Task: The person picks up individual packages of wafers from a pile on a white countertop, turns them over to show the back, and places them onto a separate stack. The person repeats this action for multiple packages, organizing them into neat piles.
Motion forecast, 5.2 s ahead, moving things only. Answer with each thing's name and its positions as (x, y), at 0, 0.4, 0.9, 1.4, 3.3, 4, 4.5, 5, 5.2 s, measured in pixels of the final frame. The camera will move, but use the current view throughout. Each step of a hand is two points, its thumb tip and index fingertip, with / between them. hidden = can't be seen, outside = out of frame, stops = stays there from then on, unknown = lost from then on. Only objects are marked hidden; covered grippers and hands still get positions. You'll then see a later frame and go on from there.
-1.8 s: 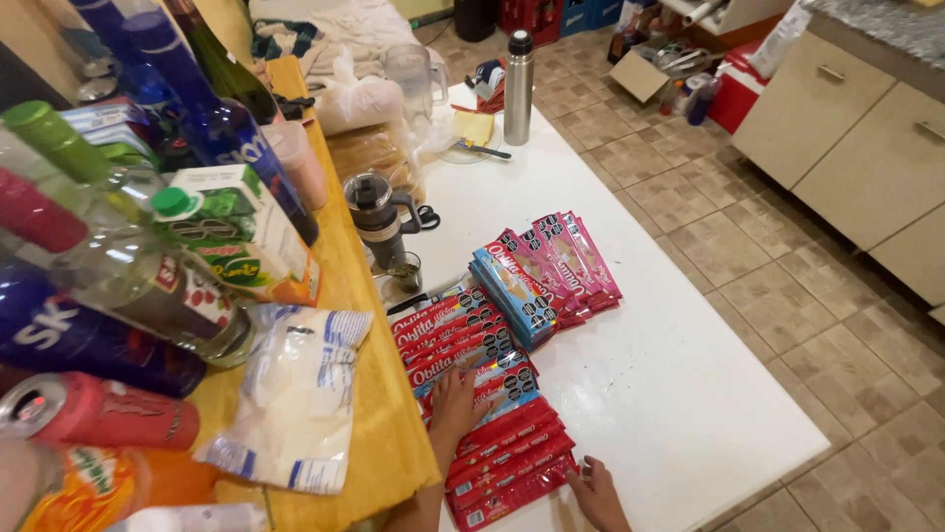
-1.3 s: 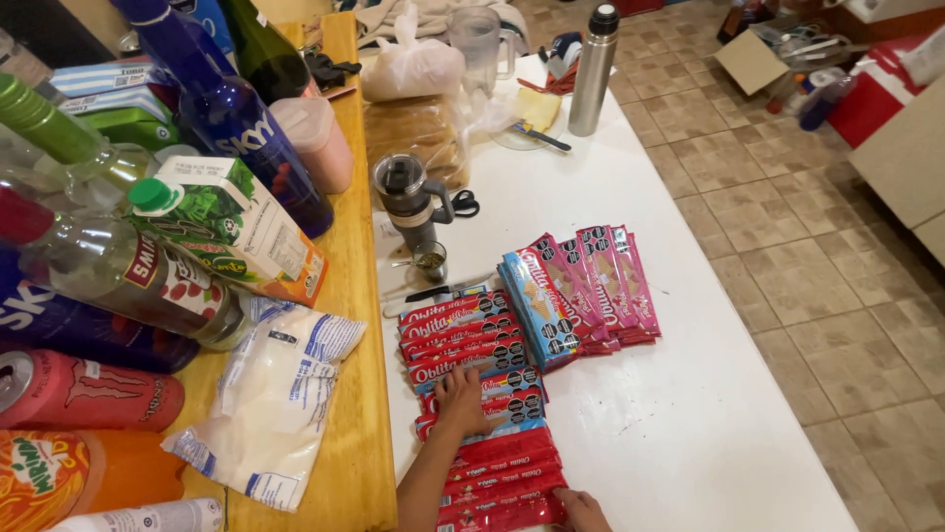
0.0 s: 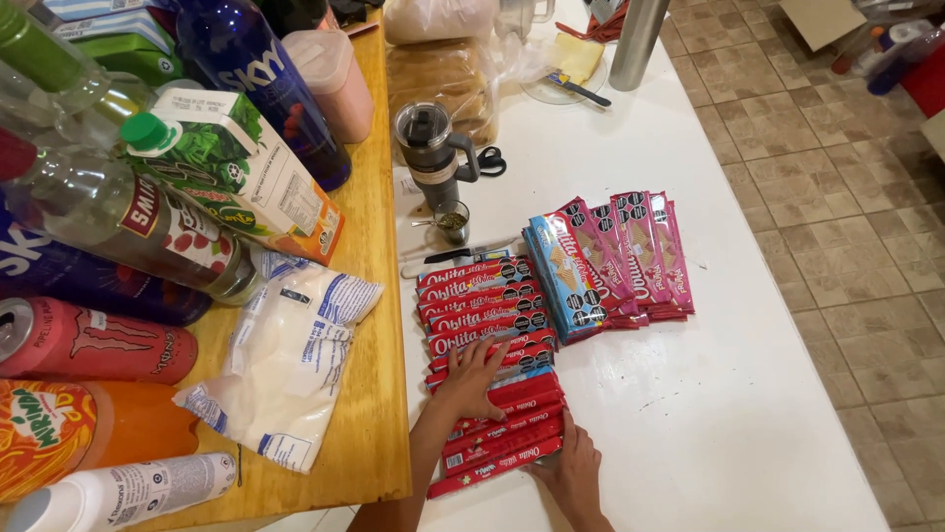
red and blue Oblita wafer package: (496, 467) (499, 465) (493, 464) (485, 463) hidden hidden (498, 433) (498, 433) (510, 432)
left hand: (507, 424)/(508, 343) (506, 440)/(520, 383) (503, 430)/(531, 403) (498, 434)/(519, 401) unknown

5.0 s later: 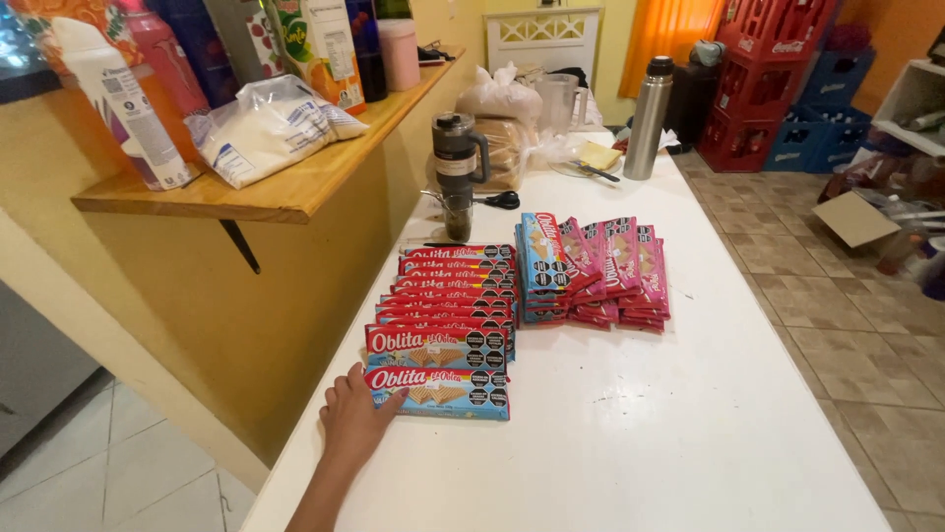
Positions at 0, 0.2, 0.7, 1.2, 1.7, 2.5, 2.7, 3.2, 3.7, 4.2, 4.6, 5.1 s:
red and blue Oblita wafer package: (437, 393) (448, 397) (498, 399) (575, 353) (580, 314) (587, 311) (599, 315) (588, 321) (542, 314) (550, 317) stops
left hand: (404, 389)/(359, 366) (407, 391)/(362, 373) (448, 392)/(424, 375) (496, 341)/(495, 337) (511, 324)/(492, 297) (517, 320)/(502, 303) (528, 325)/(507, 299) (571, 337)/(555, 294) (557, 327)/(545, 309) (554, 334)/(561, 321) (556, 336)/(562, 323) (557, 336)/(566, 327)
right hand: outside/(608, 512) (590, 513)/(581, 483) (576, 408)/(582, 383) (661, 362)/(657, 344) (658, 334)/(646, 320) (668, 328)/(653, 324) (641, 334)/(631, 324) (581, 341)/(587, 330) (605, 337)/(627, 314) (630, 339)/(633, 328) stops

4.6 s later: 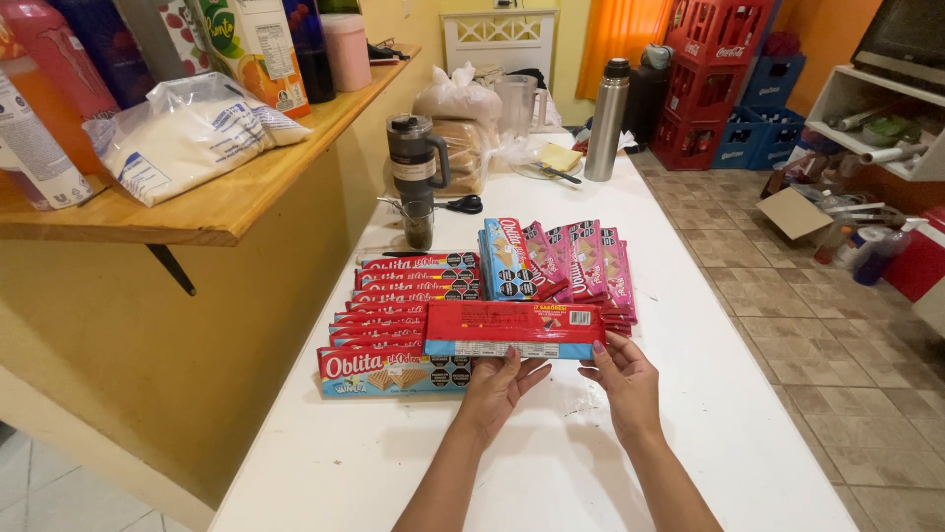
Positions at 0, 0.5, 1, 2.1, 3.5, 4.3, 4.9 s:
red and blue Oblita wafer package: (514, 330) (514, 330) (655, 320) (702, 357) (713, 359) stops
red and blue Oblita wafer package: (394, 371) (394, 371) (394, 371) (392, 376) (552, 341) (548, 327) (546, 326)
left hand: (517, 347)/(523, 333) (519, 347)/(527, 336) (518, 368)/(515, 350) (403, 388)/(395, 348) (475, 340)/(472, 332) stops
right hand: (595, 346)/(599, 334) (597, 345)/(599, 331) (688, 349)/(702, 324) (762, 423)/(729, 372) (605, 350)/(604, 338) (629, 346)/(616, 329) (625, 348)/(617, 326)

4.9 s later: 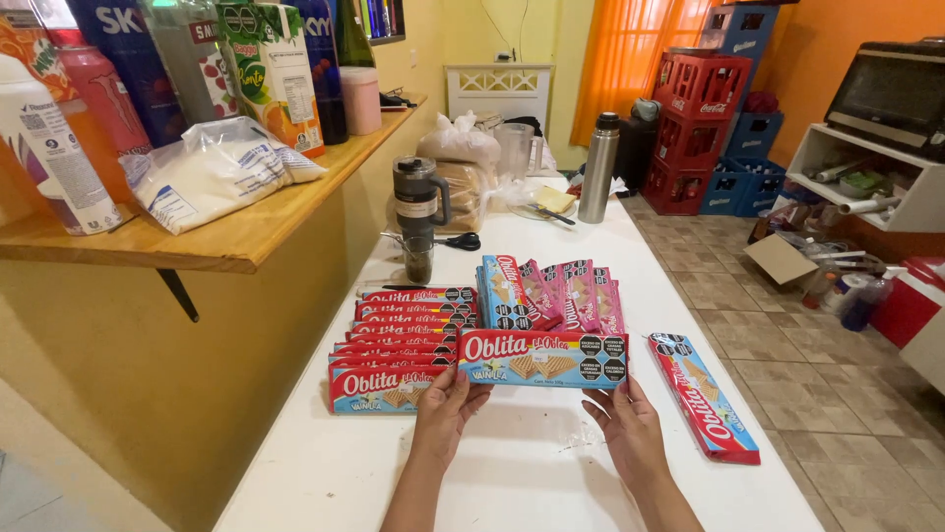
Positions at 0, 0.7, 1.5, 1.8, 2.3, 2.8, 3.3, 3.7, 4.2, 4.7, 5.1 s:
red and blue Oblita wafer package: (542, 359) (543, 358) (521, 364) (508, 357) (510, 370) (518, 364) (520, 365) (520, 366) (548, 387) (709, 360) (699, 382)
left hand: (466, 372)/(472, 362) (468, 371)/(475, 362) (502, 394)/(479, 348) (523, 391)/(526, 380) (534, 395)/(537, 388) (499, 384)/(497, 373) (498, 386)/(499, 376) (499, 386)/(501, 377) (518, 398)/(521, 391) (515, 397)/(517, 388) (408, 379)/(410, 368)
right hand: (617, 383)/(610, 362) (617, 382)/(610, 361) (571, 410)/(566, 378) (543, 423)/(541, 385) (585, 391)/(583, 379) (597, 393)/(604, 369) (597, 393)/(603, 369) (599, 393)/(605, 367) (600, 395)/(603, 368) (736, 390)/(746, 372) (733, 430)/(710, 388)

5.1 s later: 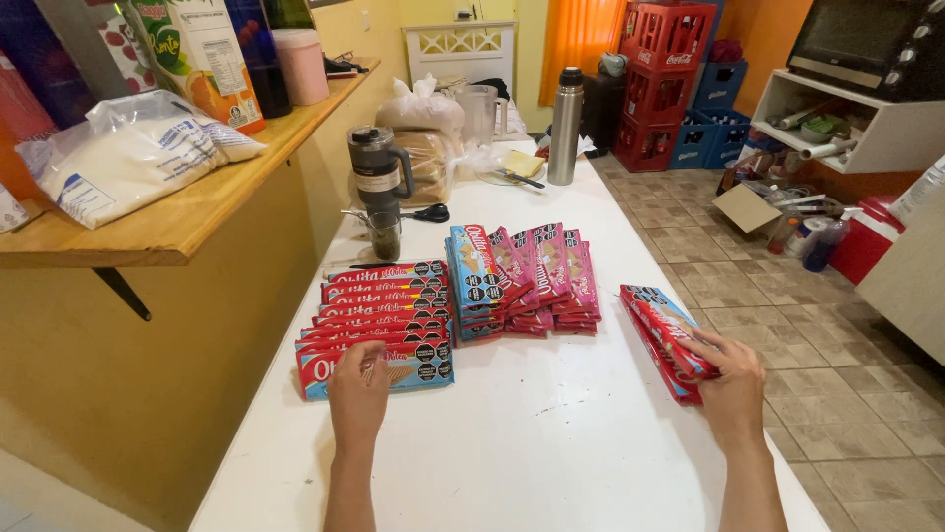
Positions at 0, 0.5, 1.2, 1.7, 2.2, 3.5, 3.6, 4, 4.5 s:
red and blue Oblita wafer package: (376, 369) (376, 369) (376, 369) (376, 369) (377, 371) (511, 340) (515, 338) (513, 331) (509, 331)
left hand: (382, 358)/(383, 346) (397, 373)/(403, 354) (390, 377)/(398, 349) (386, 379)/(396, 348) (385, 383)/(394, 346) (441, 358)/(440, 351) (439, 355)/(441, 350) (434, 352)/(432, 342) (429, 350)/(428, 341)
right hand: (706, 377)/(683, 338) (696, 362)/(700, 332) (693, 384)/(684, 343) (667, 370)/(696, 341) (666, 378)/(697, 344) (574, 351)/(567, 340) (581, 352)/(573, 337) (588, 348)/(572, 335) (589, 346)/(578, 331)

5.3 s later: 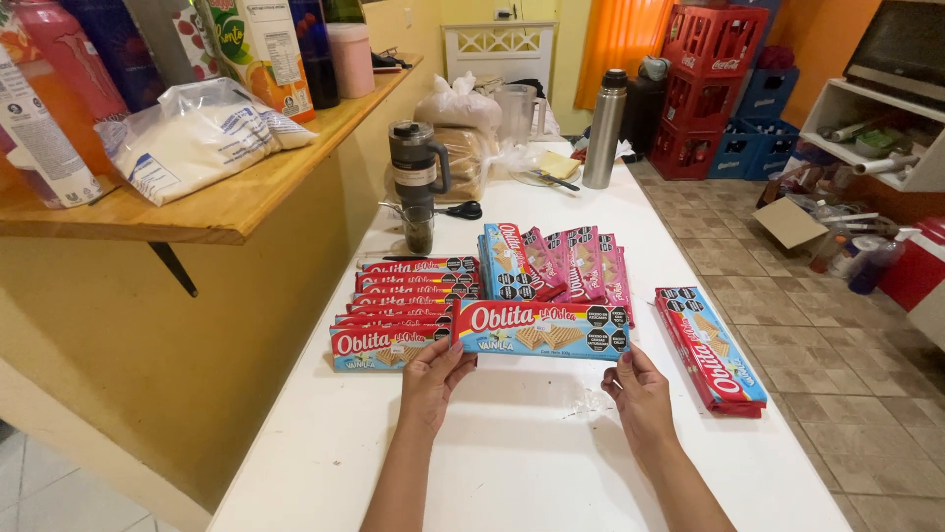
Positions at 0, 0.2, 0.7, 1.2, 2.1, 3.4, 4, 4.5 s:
red and blue Oblita wafer package: (540, 330) (541, 330) (521, 333) (477, 346) (524, 340) (516, 319) (523, 319) (574, 326)
left hand: (460, 345)/(458, 336) (462, 345)/(455, 335) (487, 361)/(461, 312) (513, 355)/(517, 347) (497, 355)/(497, 340) (489, 340)/(484, 322) (492, 342)/(497, 327) (517, 353)/(524, 347)
right hand: (624, 353)/(614, 336) (622, 354)/(612, 337) (610, 358)/(598, 337) (554, 383)/(554, 354) (613, 351)/(617, 335) (588, 334)/(591, 317) (595, 332)/(597, 317) (622, 342)/(626, 321)

